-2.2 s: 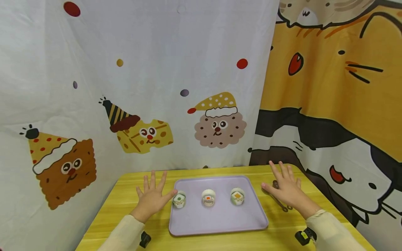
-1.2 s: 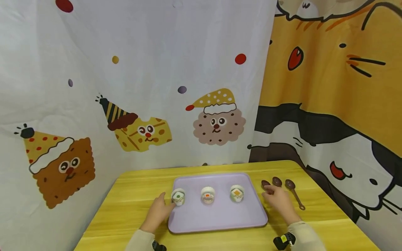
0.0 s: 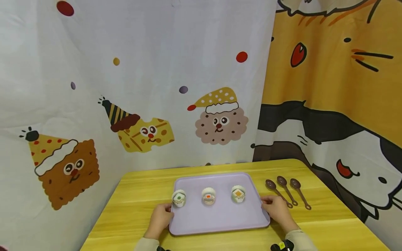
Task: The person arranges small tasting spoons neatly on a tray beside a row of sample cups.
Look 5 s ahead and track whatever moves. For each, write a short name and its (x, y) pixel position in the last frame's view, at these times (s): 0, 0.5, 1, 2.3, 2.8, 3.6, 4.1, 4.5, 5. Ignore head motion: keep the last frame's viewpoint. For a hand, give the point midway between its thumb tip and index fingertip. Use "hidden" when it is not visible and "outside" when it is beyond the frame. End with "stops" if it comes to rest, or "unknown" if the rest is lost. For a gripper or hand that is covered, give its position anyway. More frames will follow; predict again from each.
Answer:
brown plastic tasting spoon: (278, 193) (278, 193) (278, 193) (277, 193) (276, 190) (274, 190) (267, 190) (262, 191) (257, 191)
right hand: (263, 204) (270, 195) (282, 190) (279, 195) (278, 193) (274, 191) (268, 191) (263, 192) (258, 193)

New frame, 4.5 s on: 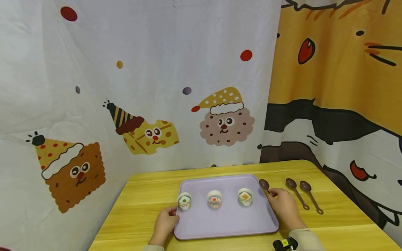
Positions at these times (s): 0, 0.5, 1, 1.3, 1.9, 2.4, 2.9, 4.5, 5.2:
brown plastic tasting spoon: (270, 194) (265, 195) (263, 197) (262, 199) stops
right hand: (270, 195) (265, 196) (263, 198) (261, 199) (261, 201) (262, 201) (262, 200) (301, 193) (301, 195)

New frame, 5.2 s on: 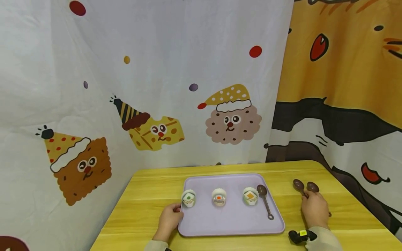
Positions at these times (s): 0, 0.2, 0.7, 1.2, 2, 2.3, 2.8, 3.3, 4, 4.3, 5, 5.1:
brown plastic tasting spoon: (305, 196) (304, 194) (306, 192) (305, 191) (295, 190) (288, 190) (275, 191) (265, 191) (251, 191) (247, 191) (240, 195) (239, 196)
right hand: (308, 196) (307, 195) (308, 193) (306, 191) (295, 190) (287, 190) (274, 191) (264, 191) (249, 191) (245, 191) (238, 195) (237, 197)

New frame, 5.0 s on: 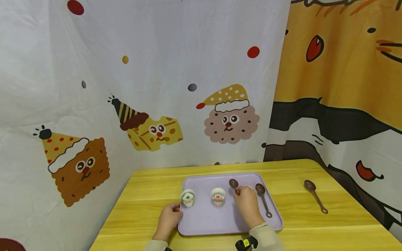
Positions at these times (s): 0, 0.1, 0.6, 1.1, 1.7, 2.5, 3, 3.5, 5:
brown plastic tasting spoon: (239, 194) (238, 195) (236, 197) (234, 201) stops
right hand: (237, 194) (236, 195) (234, 199) (233, 200) (233, 202) (237, 194) (262, 185) (291, 183) (319, 197)

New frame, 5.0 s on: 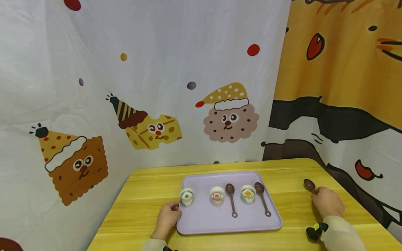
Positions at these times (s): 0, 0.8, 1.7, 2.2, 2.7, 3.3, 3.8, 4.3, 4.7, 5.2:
brown plastic tasting spoon: (317, 195) (319, 193) (312, 189) (301, 186) (290, 186) (272, 187) (261, 187) (250, 188) (242, 188) (232, 189)
right hand: (318, 196) (318, 194) (310, 191) (301, 186) (289, 187) (272, 188) (260, 189) (249, 189) (241, 189) (230, 190)

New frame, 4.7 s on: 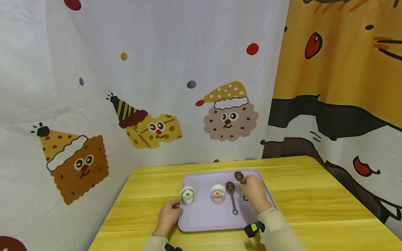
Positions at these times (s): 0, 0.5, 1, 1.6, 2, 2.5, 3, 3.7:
brown plastic tasting spoon: (242, 185) (232, 187) (220, 188) (210, 190) (205, 193) (201, 199) stops
right hand: (242, 187) (231, 188) (219, 190) (209, 191) (206, 195) (200, 201) stops

